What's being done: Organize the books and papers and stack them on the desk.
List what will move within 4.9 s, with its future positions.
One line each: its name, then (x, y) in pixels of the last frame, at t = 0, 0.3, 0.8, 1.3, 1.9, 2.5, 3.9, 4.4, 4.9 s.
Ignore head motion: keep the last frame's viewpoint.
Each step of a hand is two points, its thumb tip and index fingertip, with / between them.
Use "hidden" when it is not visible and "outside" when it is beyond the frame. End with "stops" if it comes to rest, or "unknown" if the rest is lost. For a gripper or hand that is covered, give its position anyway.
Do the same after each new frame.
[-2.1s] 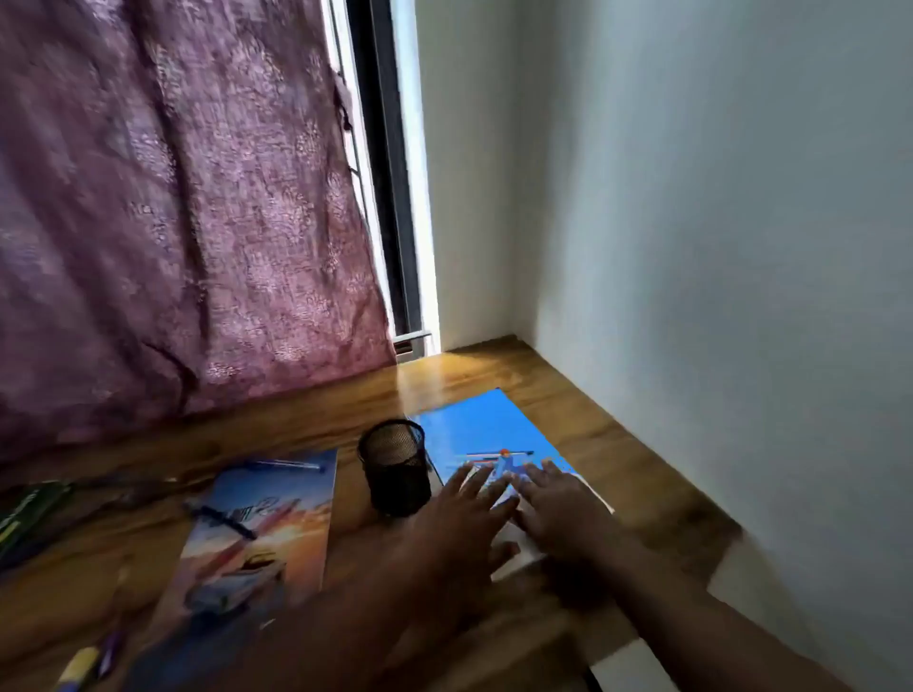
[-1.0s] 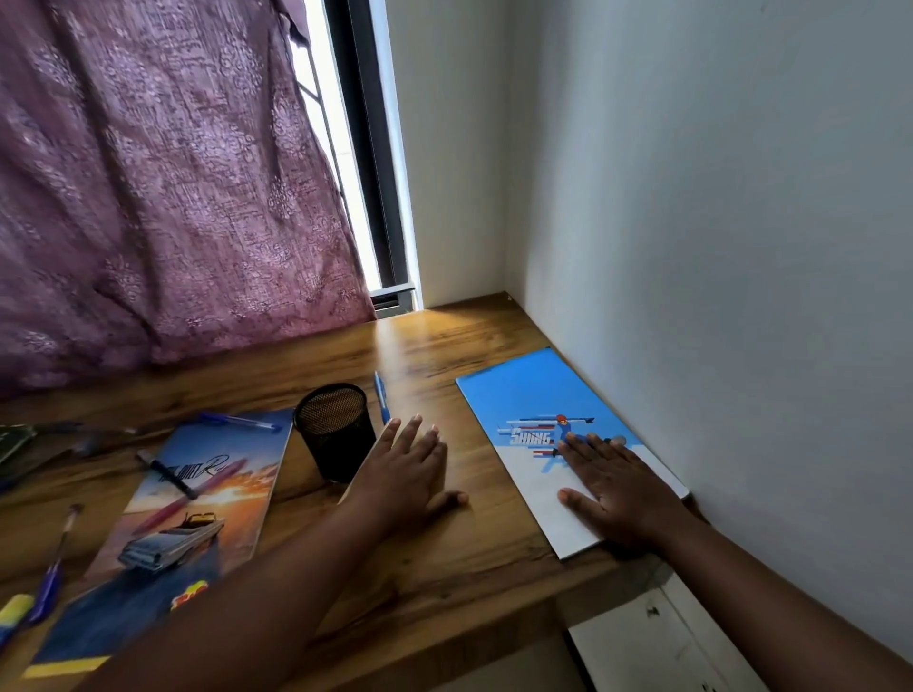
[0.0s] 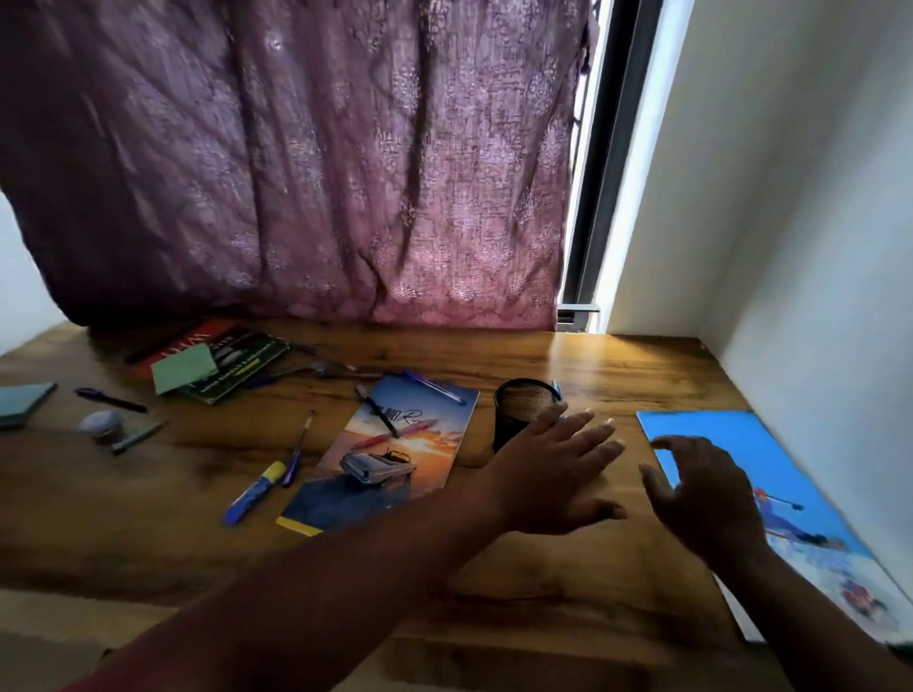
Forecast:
notebook with sunset car cover: (385, 454) (385, 454) (376, 455) (370, 452) (377, 456) (393, 463) (723, 393) (776, 518) (771, 515)
pink pen: (395, 434) hidden hidden hidden (351, 424) (347, 408) stops
black pen: (377, 411) (377, 411) (376, 400) (340, 389) (306, 371) (318, 387) stops
clear pen with blue cap: (432, 387) (432, 387) (429, 386) (402, 375) (359, 361) (351, 357) stops
left hand: (617, 508)/(616, 439) (472, 419)/(478, 396) (462, 431)/(464, 387) (426, 403)/(437, 377) (378, 388)/(397, 368) (394, 395)/(395, 375) (646, 266)/(634, 269) (694, 422)/(667, 391) (727, 464)/(708, 413)
right hand: (645, 471)/(658, 448) (458, 512)/(467, 489) (354, 498)/(392, 479) (356, 508)/(393, 472) (370, 507)/(396, 463) (315, 550)/(371, 505) (721, 505)/(671, 474) (779, 628)/(738, 589) (740, 549)/(761, 499)

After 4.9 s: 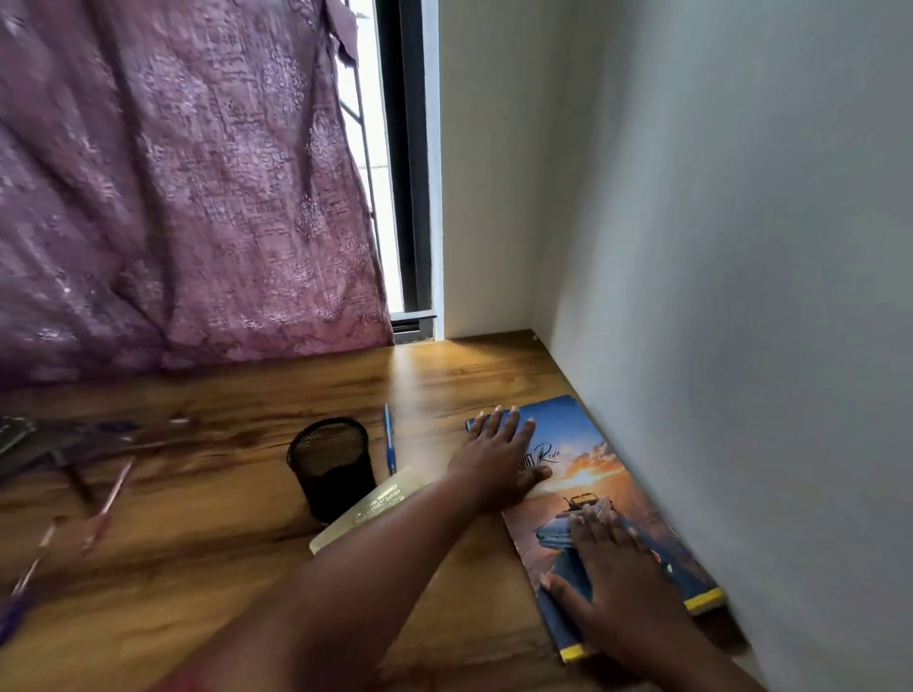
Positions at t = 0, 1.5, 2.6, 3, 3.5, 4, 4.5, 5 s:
notebook with sunset car cover: (582, 514) hidden hidden hidden hidden (538, 421) stops
green and red Book of Why: hidden outside outside outside outside (1, 338) (502, 477) (559, 508)
left hand: (547, 464)/(529, 412) outside outside unknown
right hand: (548, 568)/(575, 495) outside outside unknown

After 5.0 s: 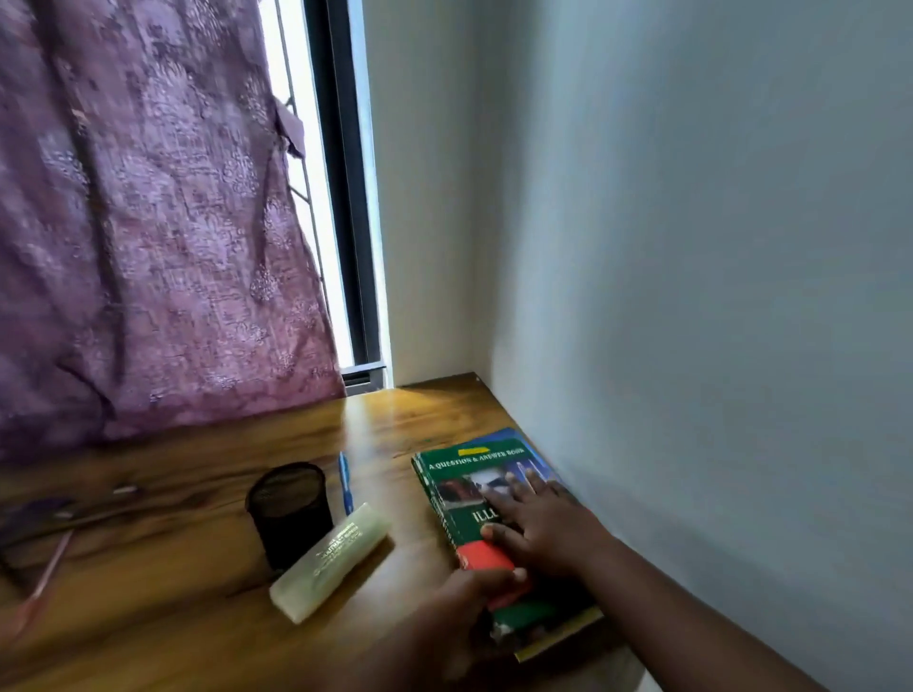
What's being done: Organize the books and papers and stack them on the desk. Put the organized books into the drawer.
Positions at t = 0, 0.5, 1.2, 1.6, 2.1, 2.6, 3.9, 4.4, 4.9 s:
notebook with sunset car cover: (531, 457) (531, 457) (531, 457) (531, 457) (531, 457) (531, 457) (531, 457) (496, 458) (497, 494)
green and red Book of Why: (502, 521) (505, 544) (515, 535) (515, 535) (515, 535) (515, 535) (517, 536) (518, 528) (517, 576)
left hand: (535, 595)/(538, 579) (495, 588)/(459, 608) outside outside outside outside (505, 577)/(497, 587) (509, 532)/(482, 541) (511, 588)/(479, 599)
right hand: (486, 531)/(481, 481) (489, 548)/(487, 499) outside outside outside outside (586, 559)/(597, 536) (526, 528)/(569, 521) (555, 592)/(578, 575)

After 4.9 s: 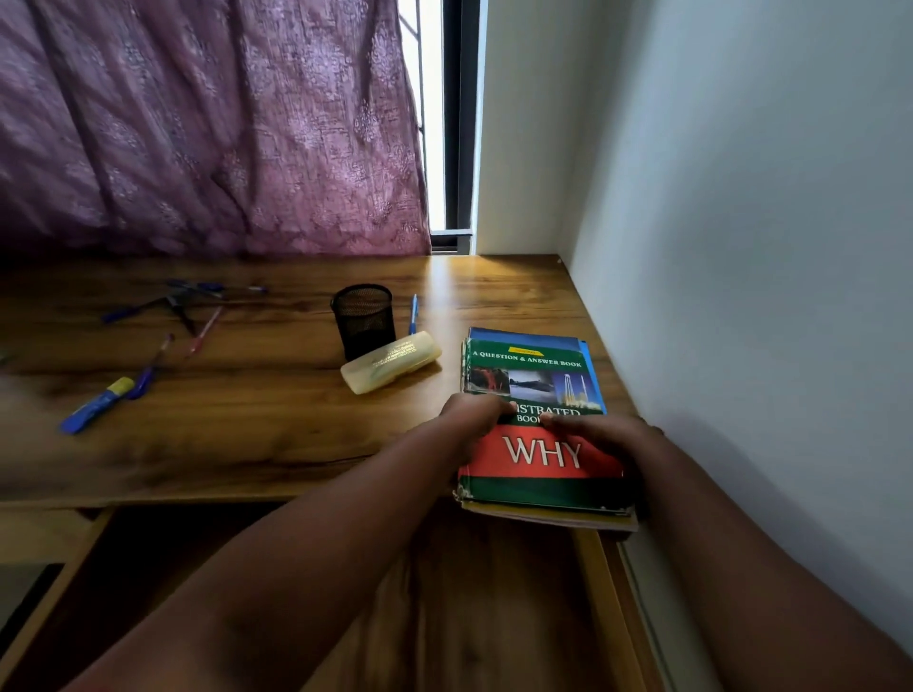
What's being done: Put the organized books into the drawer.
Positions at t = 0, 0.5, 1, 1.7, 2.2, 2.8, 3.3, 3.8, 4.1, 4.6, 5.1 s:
blue and white skiing notebook: hidden (564, 637) outside hidden hidden hidden hidden hidden hidden hidden hidden
notebook with sunset car cover: (535, 340) (568, 598) outside outside hidden hidden hidden hidden hidden hidden hidden
green and red Book of Why: (539, 417) (544, 511) (516, 641) (489, 619) (472, 626) (472, 626) hidden hidden hidden hidden hidden
wooden desk drawer: (399, 628) (399, 628) (399, 628) (399, 628) outside (341, 641) (384, 553) (387, 536) (387, 525) (358, 525) (191, 487)
left hand: (525, 410)/(497, 416) (467, 492)/(467, 504) (425, 638)/(431, 638) (428, 623)/(426, 593) outside (343, 640)/(320, 520) (358, 546)/(327, 470) (358, 517)/(327, 475) (358, 514)/(326, 474) (309, 525)/(312, 464) outside/(16, 382)
right hand: (567, 432)/(601, 441) (599, 531)/(598, 540) (588, 668)/(574, 655) (535, 628)/(539, 585) outside (403, 647)/(455, 518) (418, 553)/(445, 472) (428, 519)/(448, 467) (427, 511)/(447, 465) (393, 503)/(437, 490) (255, 397)/(239, 381)

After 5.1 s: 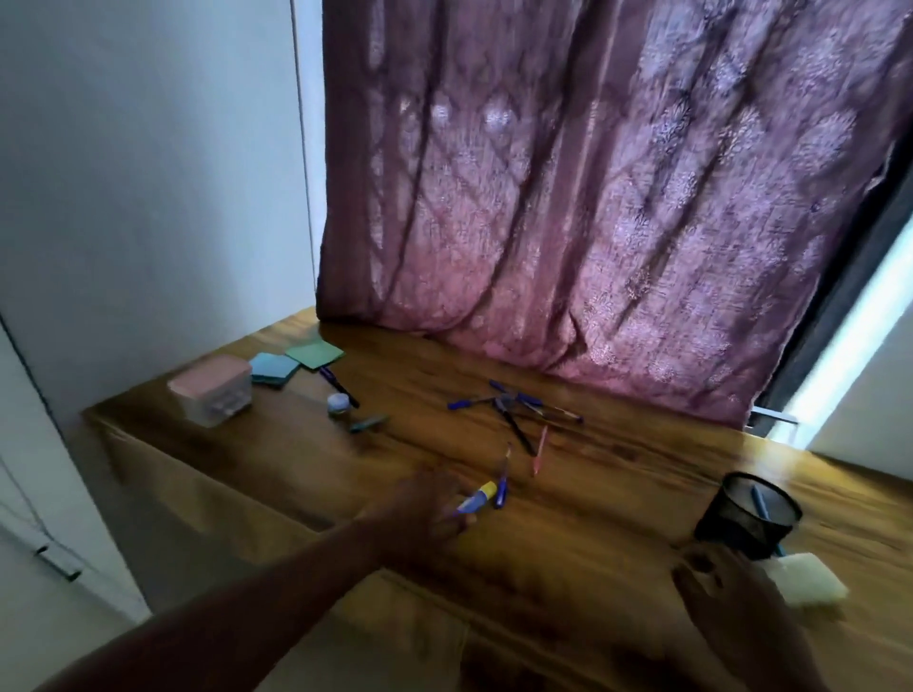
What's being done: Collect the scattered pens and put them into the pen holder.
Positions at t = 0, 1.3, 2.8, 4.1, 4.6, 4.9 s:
dark pen with blue cap: (338, 387) (352, 382) (771, 476) (766, 462) stops
clear pen with blue cap: (504, 478) (502, 471) (779, 491) (749, 484) hidden hidden
pink pen: (539, 449) (539, 449) (539, 449) (673, 420) (768, 476) (770, 487)
light blue pen: (762, 508) (762, 508) (762, 508) (823, 485) (788, 487) (776, 490)
left hand: (480, 515)/(474, 487) (362, 379)/(350, 390) (766, 492)/(752, 484) (673, 417)/(671, 417) (774, 475)/(766, 468) (752, 455)/(738, 456)
right hand: (677, 591)/(679, 572) (492, 467)/(488, 454) (794, 502)/(800, 508) (825, 461)/(832, 442) (792, 467)/(798, 440) (802, 469)/(803, 441)

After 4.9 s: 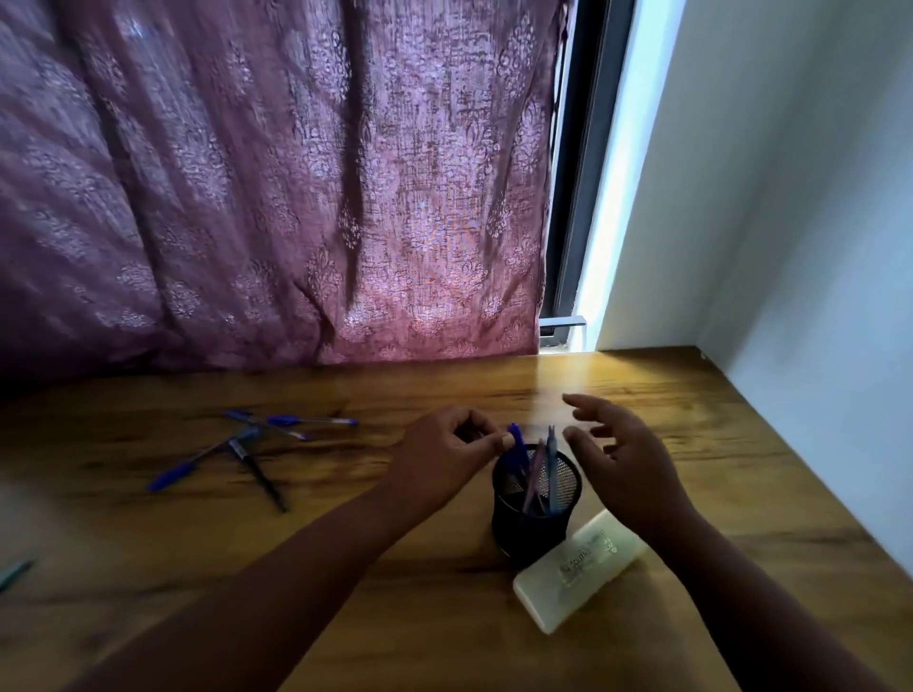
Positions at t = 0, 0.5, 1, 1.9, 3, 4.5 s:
black pen: (258, 475) (258, 475) (244, 460) (481, 356) (541, 466) (541, 466)
clear pen with blue cap: (190, 464) (190, 464) (199, 458) (274, 317) (513, 470) hidden
clear pen with blue cap: (311, 421) (311, 421) (311, 421) (311, 421) (311, 421) (409, 300)
clear pen with slim blue cap: (265, 425) (265, 425) (265, 425) (265, 425) (265, 425) (355, 322)
left hand: (510, 437)/(495, 445) (280, 451)/(275, 453) (199, 461)/(189, 451) (270, 286)/(262, 299) (440, 425)/(430, 421) (321, 298)/(315, 293)
right hand: (567, 431)/(562, 393) (385, 403)/(380, 400) (224, 462)/(243, 448) (468, 338)/(506, 246) (515, 431)/(528, 383) (417, 275)/(407, 226)

